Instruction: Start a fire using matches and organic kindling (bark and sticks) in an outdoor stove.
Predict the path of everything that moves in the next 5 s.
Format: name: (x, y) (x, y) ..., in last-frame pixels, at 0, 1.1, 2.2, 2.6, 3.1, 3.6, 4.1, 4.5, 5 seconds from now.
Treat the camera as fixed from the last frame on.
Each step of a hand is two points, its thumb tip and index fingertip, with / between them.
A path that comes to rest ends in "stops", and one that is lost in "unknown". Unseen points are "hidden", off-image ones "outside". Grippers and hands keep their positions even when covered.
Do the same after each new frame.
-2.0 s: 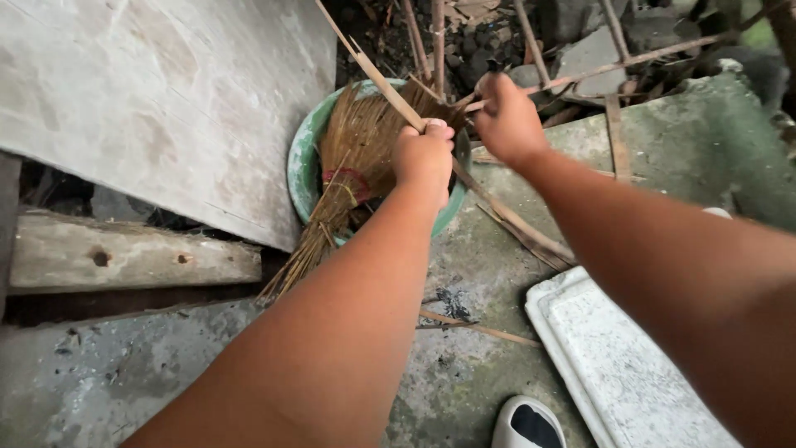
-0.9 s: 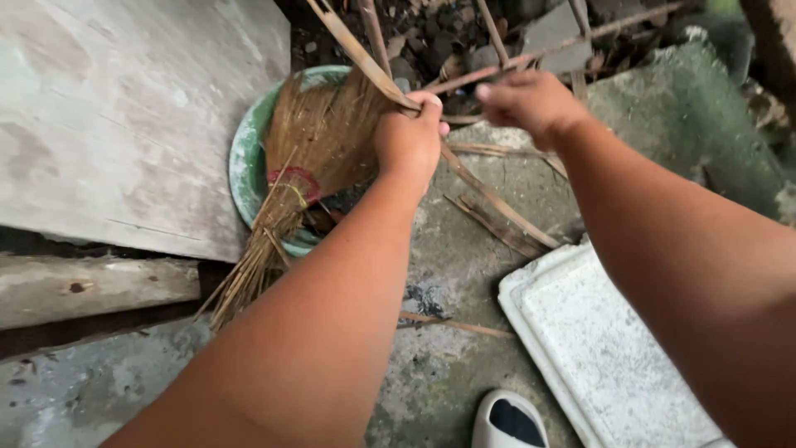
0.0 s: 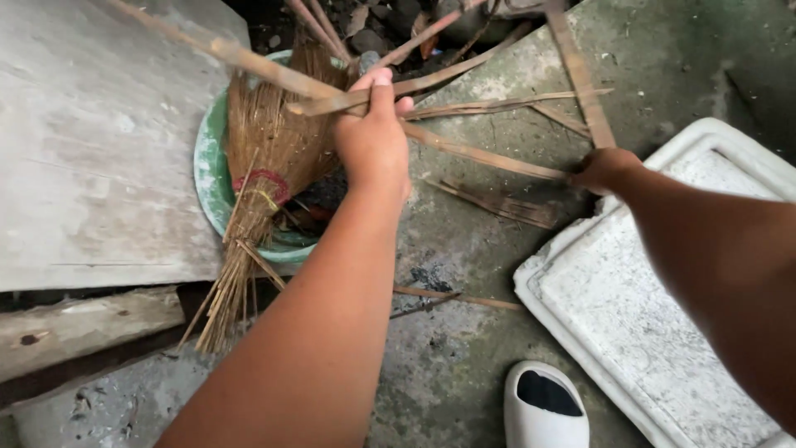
long split-ended bamboo strip: (348, 102) (294, 103) hidden hidden hidden hidden hidden hidden hidden
shorter thin bamboo strip: (410, 85) (388, 78) hidden hidden hidden hidden hidden hidden hidden
flat dark wooden slat: (582, 85) (570, 62) hidden hidden hidden hidden hidden hidden hidden
left hand: (382, 78)/(390, 68) (351, 76)/(361, 65) unknown
right hand: (572, 188)/(590, 180) (592, 169)/(602, 142) (793, 285)/(751, 233) unknown

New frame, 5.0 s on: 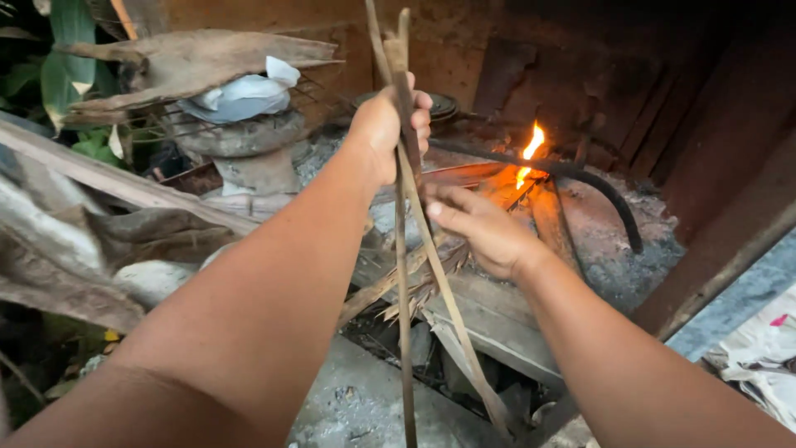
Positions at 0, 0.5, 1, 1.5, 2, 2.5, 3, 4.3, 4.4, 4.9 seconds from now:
long split-ended bamboo strip: (420, 218) (416, 203) (404, 193) (411, 183) (414, 180) (414, 180) (414, 179) (409, 179) (405, 177) (394, 138)
shorter thin bamboo strip: (402, 236) (403, 203) (385, 209) (395, 199) (398, 195) (398, 195) (399, 194) (394, 192) (389, 188) (395, 155)
flat dark wooden slat: (410, 143) (410, 129) (454, 203) (495, 198) (493, 185) (481, 165) (482, 165) (487, 185) (468, 169) (468, 169)
left hand: (408, 72)/(421, 104) (411, 65)/(423, 88) (408, 109)/(418, 127) (419, 112)/(428, 128) (420, 112)/(430, 127) (420, 111)/(430, 128) (421, 110)/(430, 127) (416, 105)/(426, 121) (412, 97)/(421, 113) (398, 70)/(407, 84)
right hand: (432, 205)/(421, 191) (424, 187)/(421, 186) (479, 233)/(482, 239) (509, 214)/(511, 217) (508, 208)/(520, 197) (484, 215)/(503, 213) (488, 222)/(505, 210) (495, 203)/(515, 213) (468, 191)/(476, 198) (391, 148)/(382, 153)

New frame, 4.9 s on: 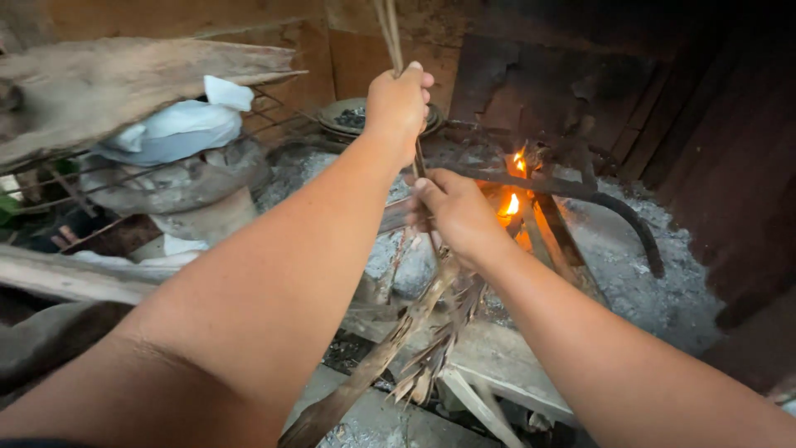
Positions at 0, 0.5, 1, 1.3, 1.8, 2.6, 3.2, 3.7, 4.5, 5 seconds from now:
long split-ended bamboo strip: (418, 162) (487, 248) (700, 395) outside outside (625, 307) (646, 283) (644, 284) (672, 342) (637, 251)
shorter thin bamboo strip: (420, 187) (476, 247) (599, 317) (700, 395) (662, 318) (544, 248) (563, 219) (519, 247) (542, 252) (574, 294)
left hand: (417, 62)/(429, 82) (430, 165)/(452, 122) (558, 224)/(502, 241) (595, 295)/(528, 313) (503, 273)/(470, 277) (455, 272)/(465, 293) (487, 255)/(489, 276) (480, 269)/(453, 266) (426, 202)/(386, 243) (553, 233)/(524, 226)
right hand: (418, 181)/(403, 186) (471, 199)/(454, 219) (640, 330)/(628, 371) outside (780, 332)/(754, 377) (611, 216)/(587, 258) (642, 162)/(604, 232) (587, 223)/(585, 256) (564, 339)/(561, 362) (600, 167)/(570, 178)

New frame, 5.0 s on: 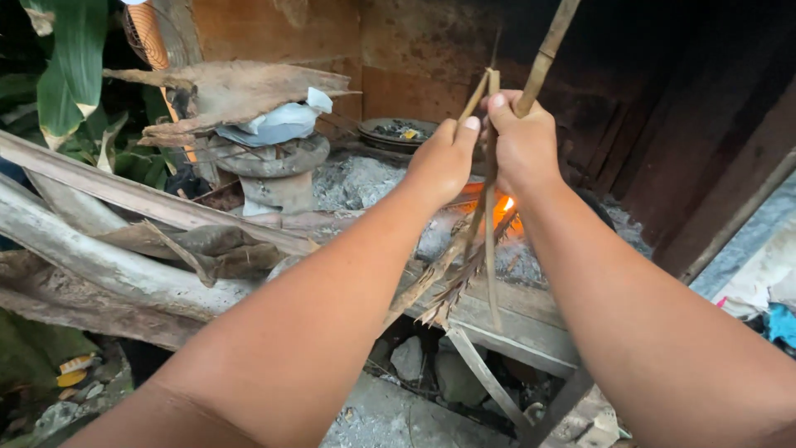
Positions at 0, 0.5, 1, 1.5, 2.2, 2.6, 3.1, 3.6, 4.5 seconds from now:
long split-ended bamboo strip: (512, 137) (530, 134) (514, 208) (530, 213) (558, 208) (575, 179) (576, 186) (579, 186) (549, 180)
shorter thin bamboo strip: (489, 162) (465, 195) (457, 162) (504, 193) (495, 216) (486, 216) (500, 207) (503, 204) hidden
left hand: (472, 119)/(468, 136) (470, 174)/(455, 166) (435, 89)/(438, 100) (490, 209)/(496, 224) (460, 230)/(455, 231) (462, 222)/(455, 222) (488, 218)/(483, 219) (490, 216)/(486, 215) (513, 161)/(518, 146)
right hand: (492, 96)/(483, 105) (502, 119)/(486, 125) (488, 188)/(466, 202) (508, 195)/(497, 197) (536, 203)/(531, 204) (570, 161)/(552, 170) (565, 171)/(552, 181) (568, 176)/(554, 185) (539, 169)/(529, 180)

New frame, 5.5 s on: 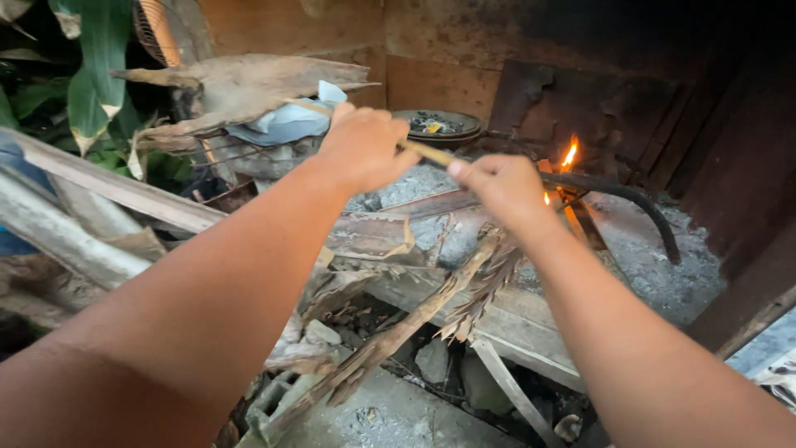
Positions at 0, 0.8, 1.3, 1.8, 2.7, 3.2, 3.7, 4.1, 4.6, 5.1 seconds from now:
long split-ended bamboo strip: (448, 159) (499, 113) (513, 97) (485, 141) (486, 187) (509, 204) (555, 221) (567, 243) (579, 216) (564, 211)
left hand: (416, 157)/(396, 149) (457, 127)/(434, 149) (486, 141)/(477, 166) (430, 136)/(417, 149) (488, 142)/(499, 164) (497, 147)/(502, 156) (540, 178)/(540, 188) (541, 190)/(533, 201) (529, 192)/(516, 205) (525, 198)/(513, 211)
right hand: (451, 173)/(464, 188) (508, 96)/(511, 131) (537, 59)/(527, 107) (520, 165)/(513, 167) (511, 130)/(497, 131) (525, 190)/(507, 203) (557, 229)/(551, 231) (563, 243)/(559, 244) (563, 214)/(563, 216) (564, 210)/(567, 206)

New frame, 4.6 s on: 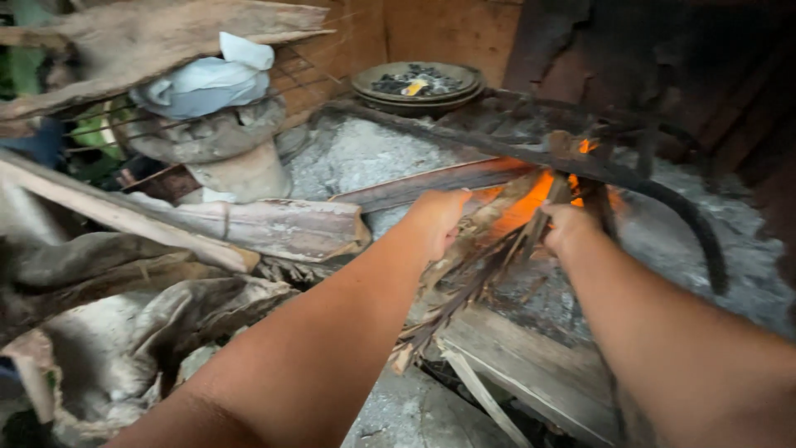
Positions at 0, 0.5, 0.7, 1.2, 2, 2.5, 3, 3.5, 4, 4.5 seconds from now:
long split-ended bamboo strip: (547, 212) (541, 197) (533, 197) (528, 201) (520, 217) (548, 208) stops
short ash-covered stick: (259, 311) (259, 311) (259, 311) (259, 311) (259, 311) (259, 311) (404, 242) (393, 235) (399, 231) (394, 220)
left hand: (468, 189)/(460, 201) (463, 197)/(456, 209) (466, 197)/(459, 209) (461, 204)/(453, 212) (444, 185)/(445, 203) (388, 179)/(398, 179) (383, 201)/(390, 203) (396, 206)/(393, 214) (389, 257)/(395, 253) (399, 248)/(405, 234)
right hand: (530, 206)/(532, 207) (543, 194)/(548, 189) (542, 197)/(547, 189) (544, 199)/(541, 195) (531, 191)/(529, 194) (479, 194)/(480, 205) (427, 238)/(451, 222) (408, 253)/(438, 220) (417, 251)/(449, 214) (438, 207)/(439, 211)

